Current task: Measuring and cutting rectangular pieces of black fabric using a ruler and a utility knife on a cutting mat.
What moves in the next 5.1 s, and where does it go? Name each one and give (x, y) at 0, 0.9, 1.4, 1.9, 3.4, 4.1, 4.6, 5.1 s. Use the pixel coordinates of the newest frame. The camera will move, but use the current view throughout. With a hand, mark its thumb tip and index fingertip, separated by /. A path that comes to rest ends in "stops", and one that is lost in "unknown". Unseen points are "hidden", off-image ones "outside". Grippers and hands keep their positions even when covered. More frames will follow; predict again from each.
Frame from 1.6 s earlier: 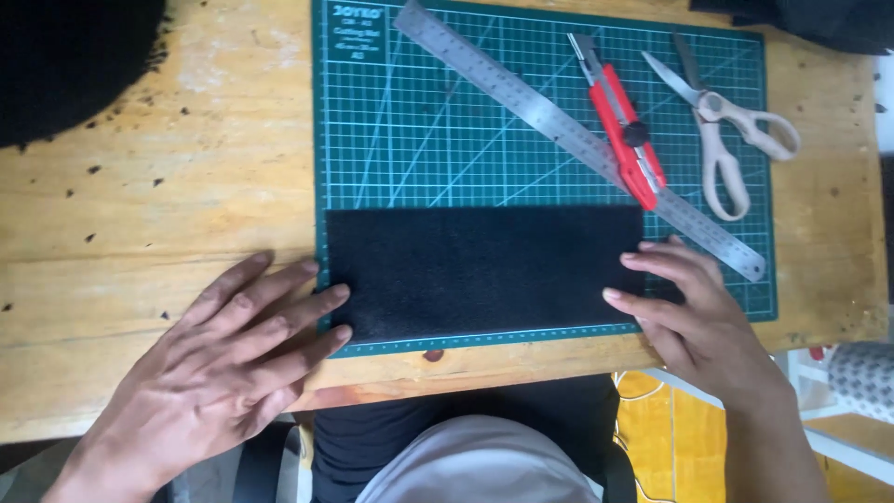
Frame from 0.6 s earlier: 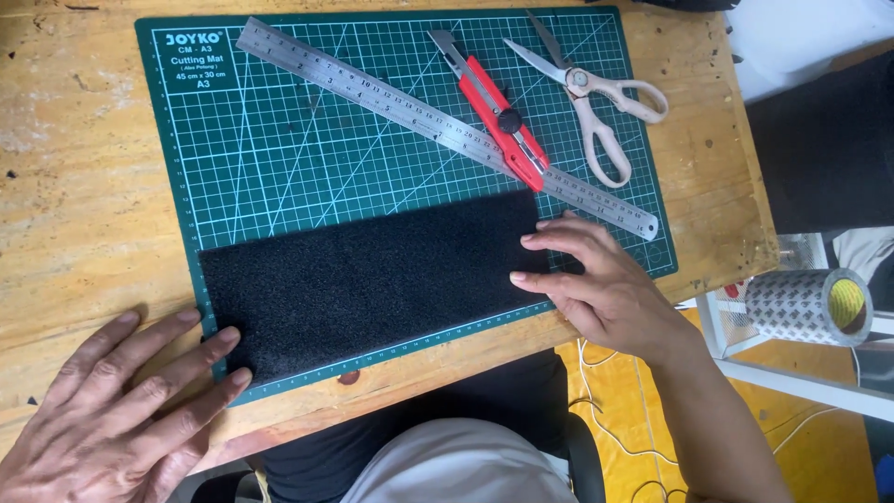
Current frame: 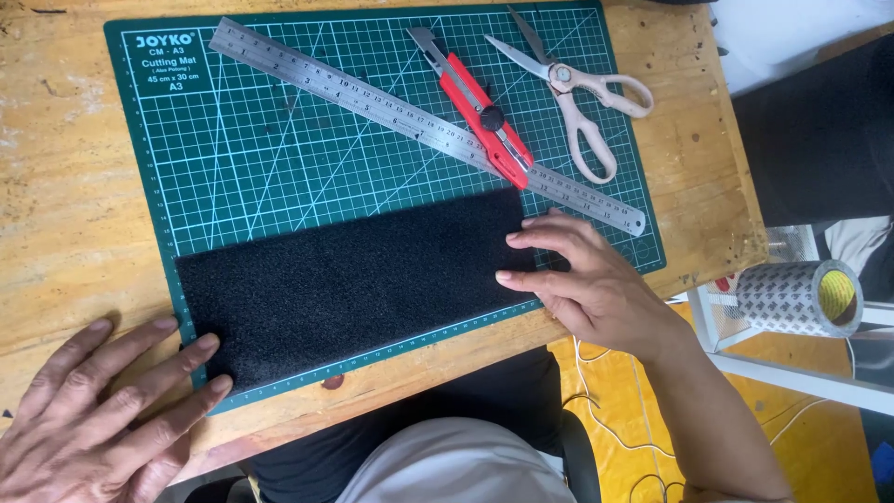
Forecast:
left hand: (195, 446)/(226, 381) (191, 457)/(231, 381) (195, 443)/(233, 379) (193, 453)/(234, 382) (182, 427)/(231, 390) (190, 413)/(230, 393) (209, 411)/(237, 391) (200, 412)/(227, 392)
right hand: (539, 286)/(502, 282) (534, 287)/(501, 281) (532, 290)/(494, 282) (534, 292)/(492, 281) (556, 281)/(522, 262) stops

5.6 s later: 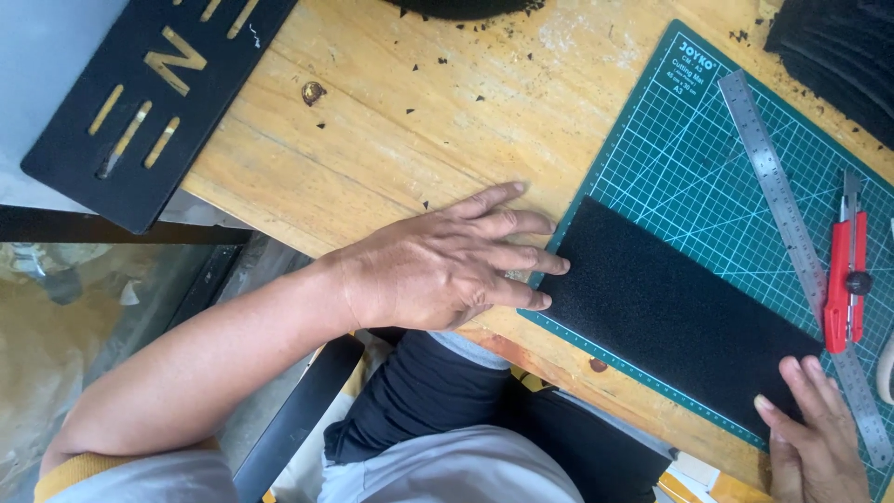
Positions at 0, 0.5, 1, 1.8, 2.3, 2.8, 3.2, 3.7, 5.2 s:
left hand: (498, 309)/(545, 313) (513, 310)/(545, 310) (502, 312)/(539, 310) (487, 313)/(535, 206) (511, 320)/(555, 308) (516, 324)/(548, 310) (518, 337)/(552, 310) (492, 310)/(559, 304) (751, 441)/(759, 386)

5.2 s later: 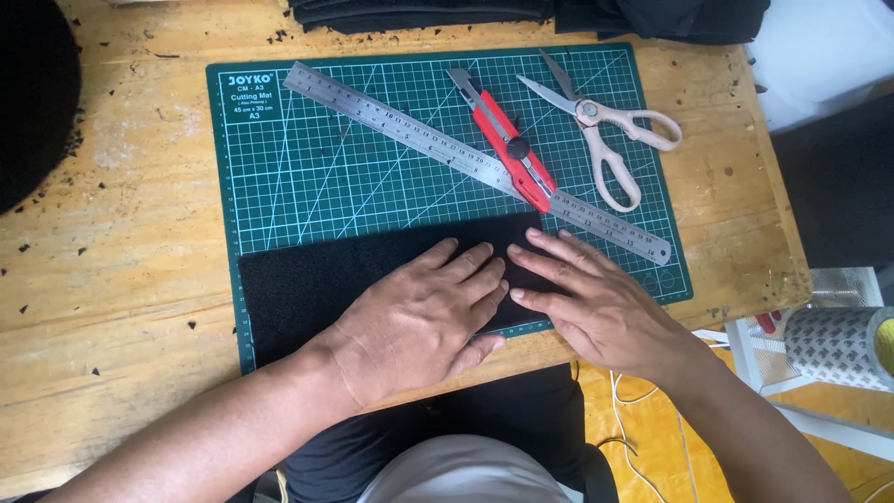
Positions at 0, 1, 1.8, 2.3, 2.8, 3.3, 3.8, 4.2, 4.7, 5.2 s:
steel ruler: (479, 166) (479, 166) (484, 159) (489, 163) (490, 163) (513, 169) (529, 194) (532, 202) (542, 197) (483, 232)
left hand: (502, 345)/(503, 287) (490, 317)/(502, 283) stops
right hand: (543, 309)/(508, 297) (579, 278)/(567, 239) (601, 247)/(617, 229) (598, 250)/(627, 241) (586, 241)/(620, 237) (607, 259)/(640, 246) (603, 370)/(621, 301) (638, 355)/(634, 313) (664, 343)/(663, 318) (549, 398)/(551, 382)

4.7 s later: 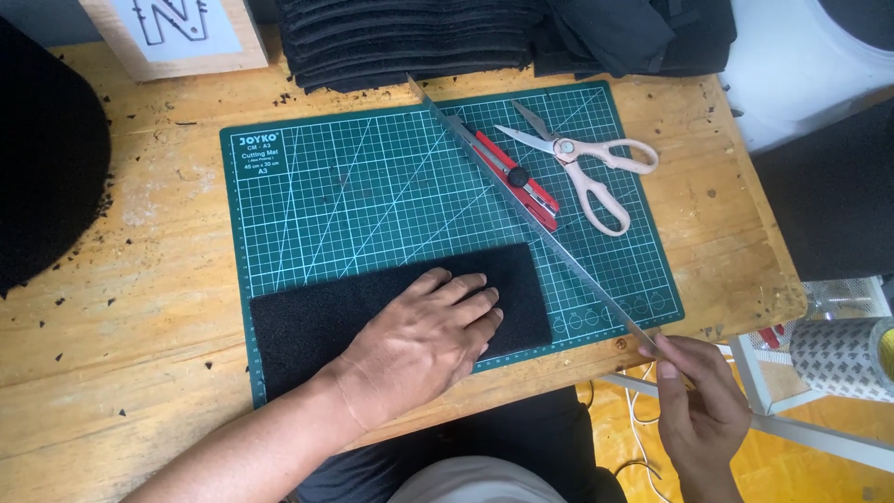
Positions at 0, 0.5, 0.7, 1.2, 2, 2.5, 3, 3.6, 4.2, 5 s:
steel ruler: (535, 226) (483, 261) (484, 262) (482, 260) (483, 259) (485, 258) (488, 261) (487, 258) (487, 266) (487, 267)
red utility knife: (508, 173) (508, 173) (508, 173) (508, 173) (508, 173) (508, 173) (504, 169) (533, 149) stops
left hand: (485, 345)/(498, 316) (484, 345)/(498, 317) (483, 344)/(499, 314) (484, 339)/(506, 308) (490, 350)/(493, 301) (487, 350)/(495, 300) (488, 351)/(495, 301) (488, 347)/(496, 299) (489, 349)/(499, 301) (491, 348)/(505, 297)
right hand: (660, 363)/(657, 338) (552, 421)/(552, 406) (550, 415)/(551, 402) (543, 414)/(546, 398) (532, 423)/(533, 403) outside/(523, 417) (511, 217)/(523, 171) (565, 399)/(573, 373) (535, 426)/(527, 401) (534, 428)/(523, 415)

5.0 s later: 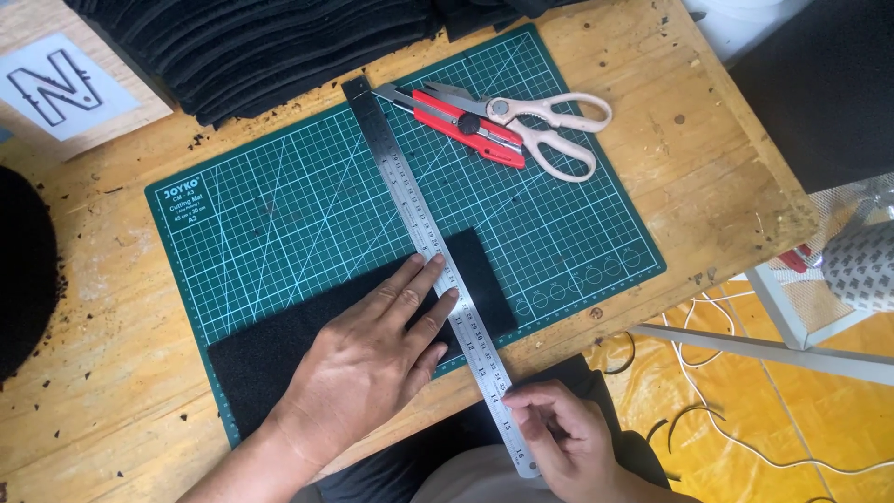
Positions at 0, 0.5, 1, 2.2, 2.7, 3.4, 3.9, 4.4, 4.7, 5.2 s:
left hand: (446, 348)/(452, 291) (446, 349)/(452, 293) (450, 348)/(455, 289) (451, 349)/(456, 289) (453, 348)/(458, 287) (451, 345)/(457, 290) (461, 340)/(456, 293) (484, 334)/(451, 266) stops
right hand: (519, 417)/(508, 404) (521, 415)/(508, 404) (520, 416)/(506, 404) (515, 419)/(504, 373) stops

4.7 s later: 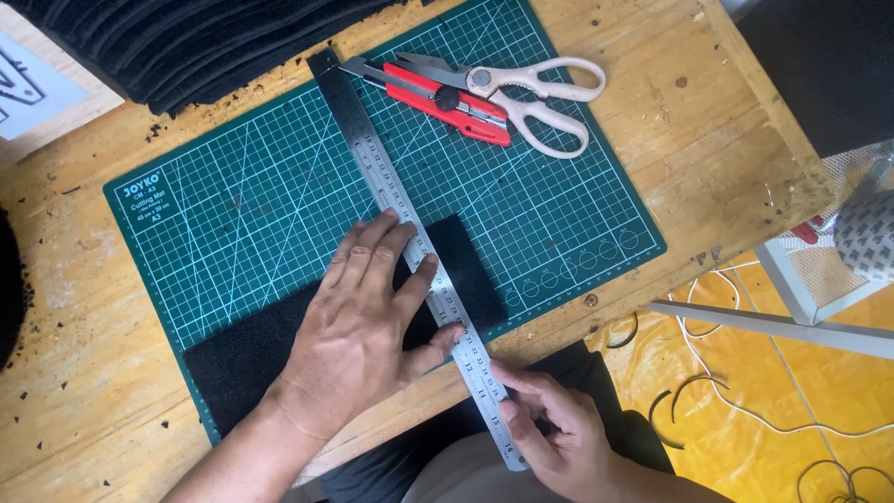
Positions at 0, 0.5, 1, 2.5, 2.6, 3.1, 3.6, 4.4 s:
left hand: (466, 334)/(430, 262) (465, 334)/(431, 259) (468, 332)/(417, 239) (468, 335)/(419, 235) (470, 336)/(418, 236) (467, 337)/(418, 228) stops
right hand: (506, 415)/(496, 367) (506, 415)/(494, 367) (507, 416)/(494, 368) (505, 415)/(493, 369) (505, 417)/(494, 369) (527, 395)/(521, 348) (490, 302)/(486, 269) (442, 136)/(468, 104)

